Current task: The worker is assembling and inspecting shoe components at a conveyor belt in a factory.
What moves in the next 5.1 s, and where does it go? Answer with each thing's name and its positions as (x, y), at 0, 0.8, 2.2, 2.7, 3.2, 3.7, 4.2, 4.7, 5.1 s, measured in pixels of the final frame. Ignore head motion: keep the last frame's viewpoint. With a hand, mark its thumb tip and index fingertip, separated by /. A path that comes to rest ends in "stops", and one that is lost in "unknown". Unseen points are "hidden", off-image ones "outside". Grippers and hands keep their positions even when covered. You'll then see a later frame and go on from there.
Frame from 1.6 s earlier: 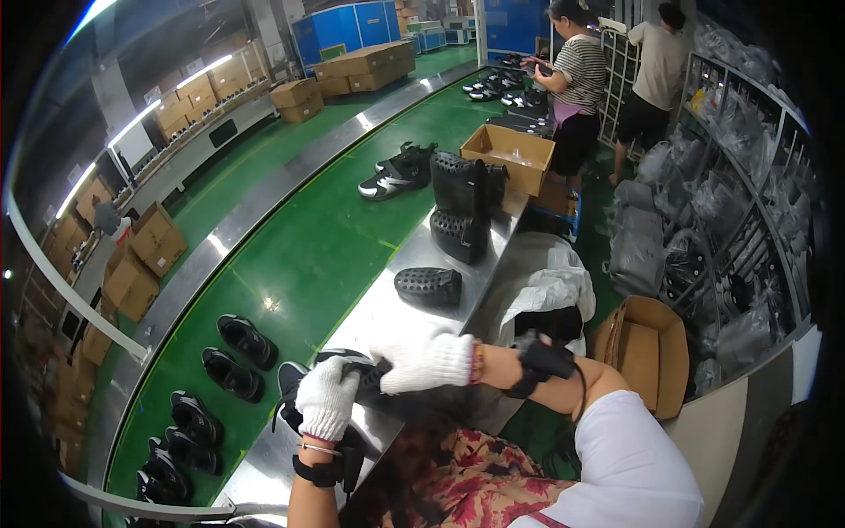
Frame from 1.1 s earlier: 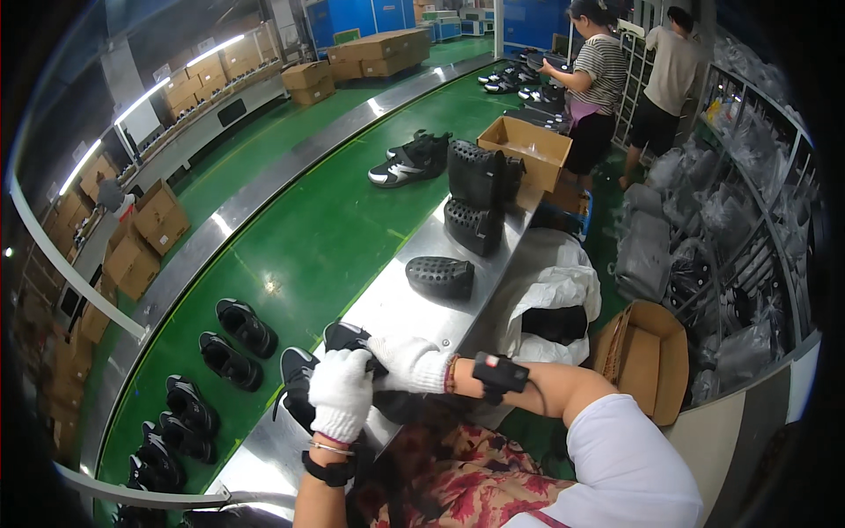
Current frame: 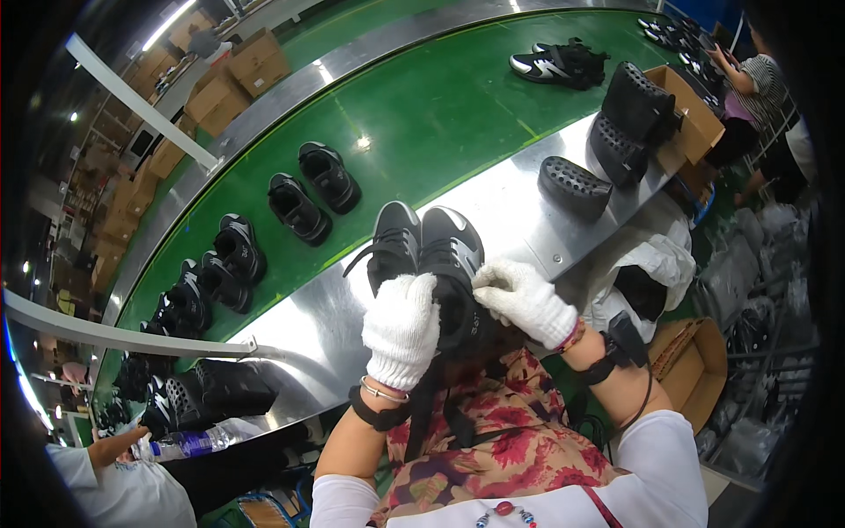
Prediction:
black and grey sneaker: (395, 247) (395, 247) (382, 264) (370, 253) (373, 279) (385, 296) (387, 294) (391, 288) (392, 232)
black and grey sneaker: (453, 273) (455, 235) (455, 235) (455, 235) (455, 235) (455, 235) (455, 235) (454, 243) (447, 219)
black perforated shoe insert: hidden (213, 383) (446, 322) hidden hidden hidden hidden hidden hidden
left hand: (428, 305)/(432, 279) (244, 384)/(210, 387) (379, 289)/(361, 268) (370, 284)/(369, 270) (375, 301)/(373, 286) (382, 323)/(362, 302) (379, 330)/(372, 308) (403, 317)/(370, 283) (407, 261)/(394, 226)
right hand: (480, 291)/(476, 288) (315, 340)/(297, 326) (471, 332)/(468, 293) (380, 302)/(393, 275) (387, 304)/(395, 273) (390, 276)/(385, 267) (396, 273)/(391, 267) (481, 308)/(473, 258) (440, 311)/(441, 280)

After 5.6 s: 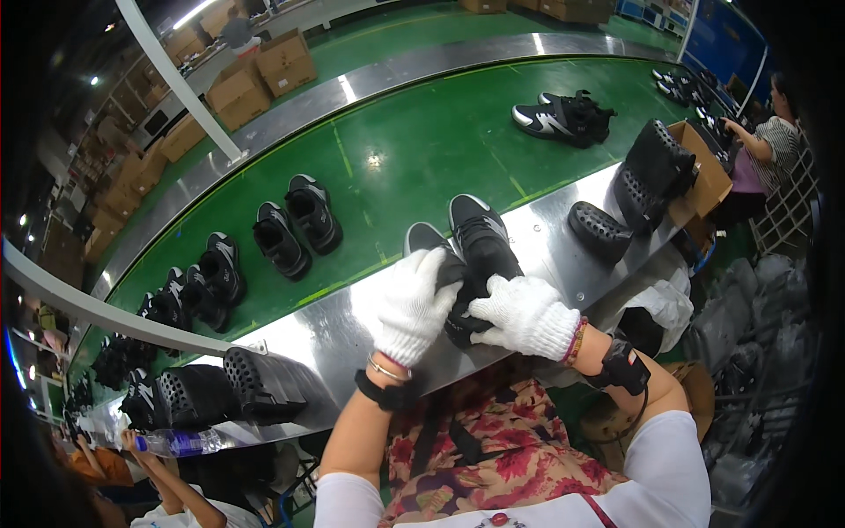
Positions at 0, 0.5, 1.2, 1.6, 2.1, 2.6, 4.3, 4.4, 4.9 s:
black and grey sneaker: (441, 268) (402, 250) (299, 239) stops
black and grey sneaker: (485, 247) (445, 218) (304, 227) stops
stack of black perforated shoe inserts: (186, 396) (186, 396) (186, 396) (185, 404) (202, 421) (468, 306) (593, 202) (593, 199) (595, 225)
stack of black perforated shoe inserts: (220, 395) (220, 395) (220, 395) (220, 395) (220, 395) (220, 395) (220, 395) (220, 395) (198, 401)
left hand: (448, 280)/(446, 259) (429, 312)/(408, 282) (222, 400)/(187, 438) (216, 402)/(184, 427) (247, 435)/(192, 449) (493, 368)/(448, 326) (274, 414)/(236, 394) (250, 426)/(213, 411) (224, 399)/(188, 426)
right hand: (478, 337)/(480, 312) (454, 291)/(452, 265) (287, 316)/(278, 303) (329, 337)/(321, 326) (305, 435)/(270, 346) (474, 316)/(482, 267) (600, 223)/(620, 195) (599, 220)/(618, 194) (616, 182)/(628, 155)

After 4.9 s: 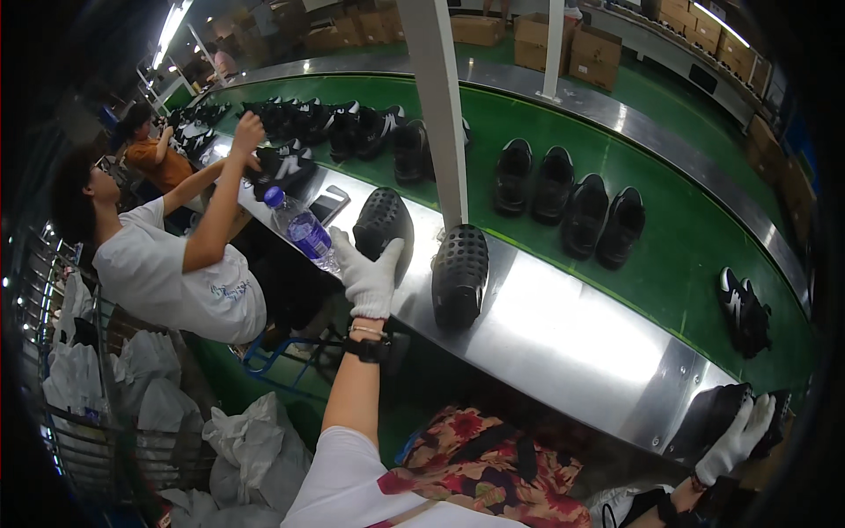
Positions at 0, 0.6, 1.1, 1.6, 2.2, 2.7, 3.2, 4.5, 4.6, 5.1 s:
black and grey sneaker: (739, 314) (739, 314) (739, 314) (739, 314) (739, 314) (739, 314) (739, 314) (706, 289) (688, 304) (632, 346)
black and grey sneaker: (755, 312) (755, 312) (755, 312) (755, 312) (755, 312) (755, 312) (755, 312) (720, 291) (697, 311) (645, 380)
stack of black perforated shoe inserts: (382, 224) (381, 271) (361, 291) (396, 331) (605, 342) (687, 390) (691, 401) (709, 407) stops
stack of black perforated shoe inserts: (459, 275) (459, 275) (430, 269) (404, 226) (404, 235) stops
left hand: (395, 245)/(332, 227) (397, 296)/(342, 273) (375, 312)/(326, 297) (410, 364)/(357, 339) (579, 409)/(585, 355) (597, 403)/(614, 369) (651, 418)/(677, 383) (568, 375)/(580, 353) (579, 370)/(585, 340) (599, 345)/(604, 317)
right hand: (752, 405)/(768, 397) (669, 370)/(682, 350) (437, 304)/(430, 271) (398, 256)/(407, 213) (583, 373)/(615, 337) (675, 414)/(699, 394) (670, 425)/(701, 416) (713, 306)/(718, 308) (690, 334)/(694, 338) (695, 419)/(699, 414)

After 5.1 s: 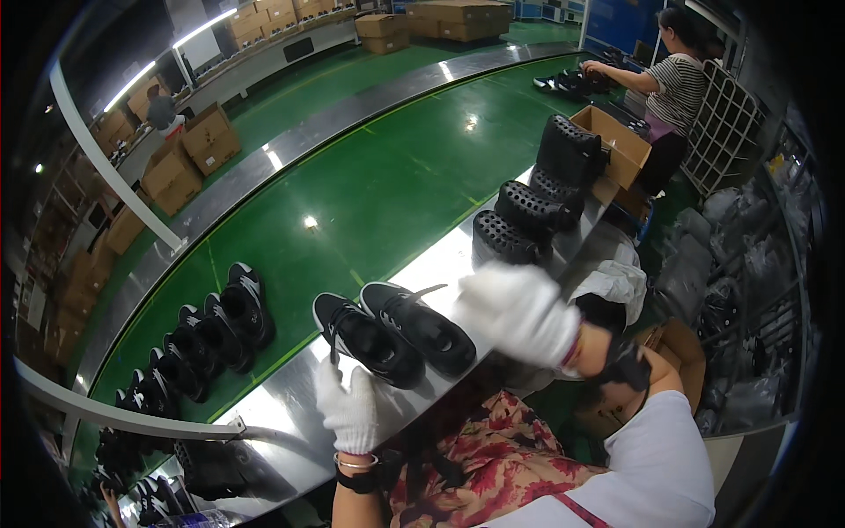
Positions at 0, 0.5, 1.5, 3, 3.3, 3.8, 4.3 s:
black and grey sneaker: (367, 341) (364, 340) (353, 328) stops
black and grey sneaker: (419, 327) (419, 327) (408, 307) (403, 313) (411, 337) (410, 341) (403, 319)
black perforated shoe insert: (503, 231) (497, 232) (484, 305) hidden hidden hidden hidden
left hand: (355, 370)/(333, 352) (391, 379)/(393, 369) (451, 335)/(452, 314) (413, 348)/(414, 333) (397, 358)/(401, 341) (390, 368)/(398, 350) (407, 361)/(393, 326)
right hand: (470, 308)/(467, 301) (532, 253)/(510, 245) (489, 326)/(492, 297) (429, 342)/(433, 319) (431, 307)/(430, 305) (433, 330)/(430, 328) (425, 348)/(415, 336)

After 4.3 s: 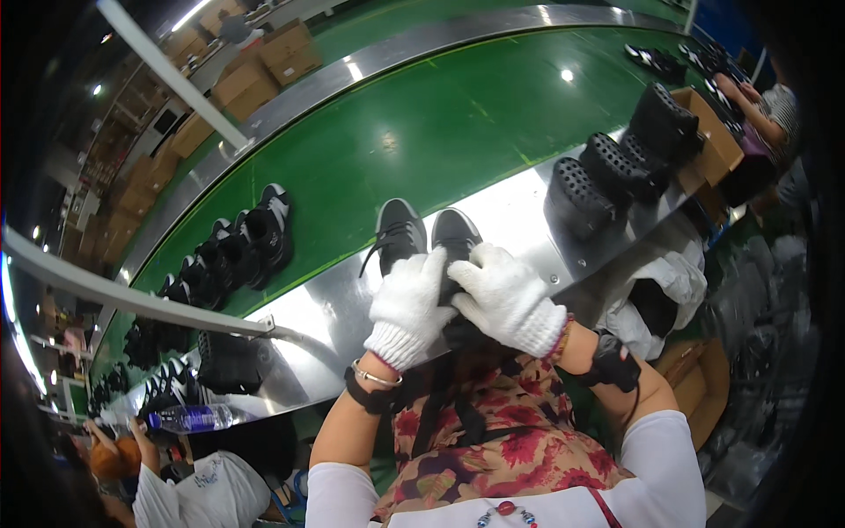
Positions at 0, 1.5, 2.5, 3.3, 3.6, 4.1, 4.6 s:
black and grey sneaker: (400, 239) (400, 239) (400, 239) (400, 295) (380, 296) (382, 293) (387, 291)
black and grey sneaker: (456, 251) (466, 237) stops
black perforated shoe insert: hidden (226, 363) (317, 360) (428, 304) hidden hidden hidden
left hand: (449, 298)/(443, 256) (262, 375)/(229, 391) (329, 363)/(282, 327) (389, 291)/(382, 276) (367, 294)/(362, 280) (379, 302)/(366, 282) (363, 321)/(348, 300)
right hand: (471, 288)/(463, 272) (247, 395)/(240, 372) (350, 398)/(336, 345) (417, 319)/(435, 292) (388, 318)/(396, 274) (398, 274)/(396, 259) (389, 275)/(383, 267)

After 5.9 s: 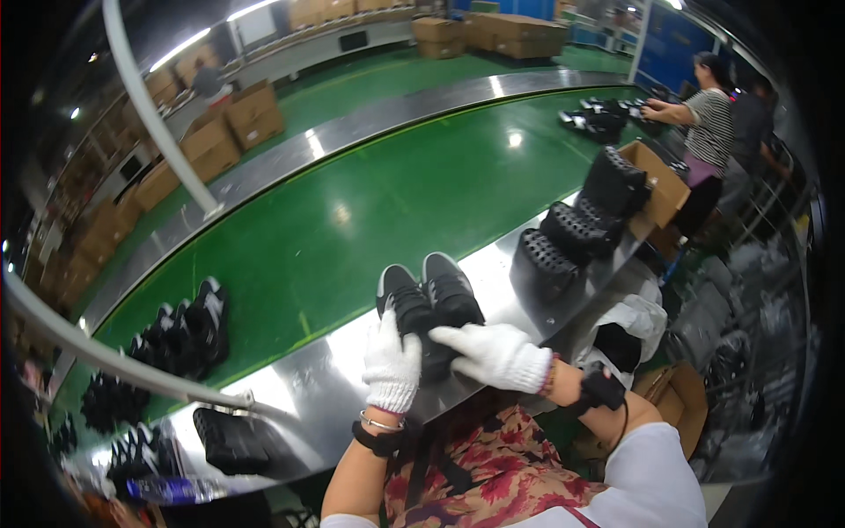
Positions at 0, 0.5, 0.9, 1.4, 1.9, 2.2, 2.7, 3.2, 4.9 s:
black and grey sneaker: (409, 314) (318, 286) (286, 285) (286, 285) (286, 285) (286, 285) (286, 285) (286, 285) hidden
black and grey sneaker: (453, 298) (349, 254) (311, 258) (311, 258) (311, 258) (311, 258) (311, 258) (311, 258) hidden
left hand: (408, 336)/(391, 309) (362, 409)/(336, 392) (367, 408)/(352, 396) (362, 404)/(353, 401) (370, 398)/(359, 394) (385, 403)/(368, 392) (405, 384)/(399, 383) (391, 454)/(391, 454) outside
right hand: (453, 367)/(440, 336) (338, 303)/(332, 290) (375, 338)/(368, 325) (422, 368)/(415, 354) (427, 356)/(424, 346) (427, 332)/(416, 311) (403, 309)/(401, 289) (395, 346)/(387, 335) outside

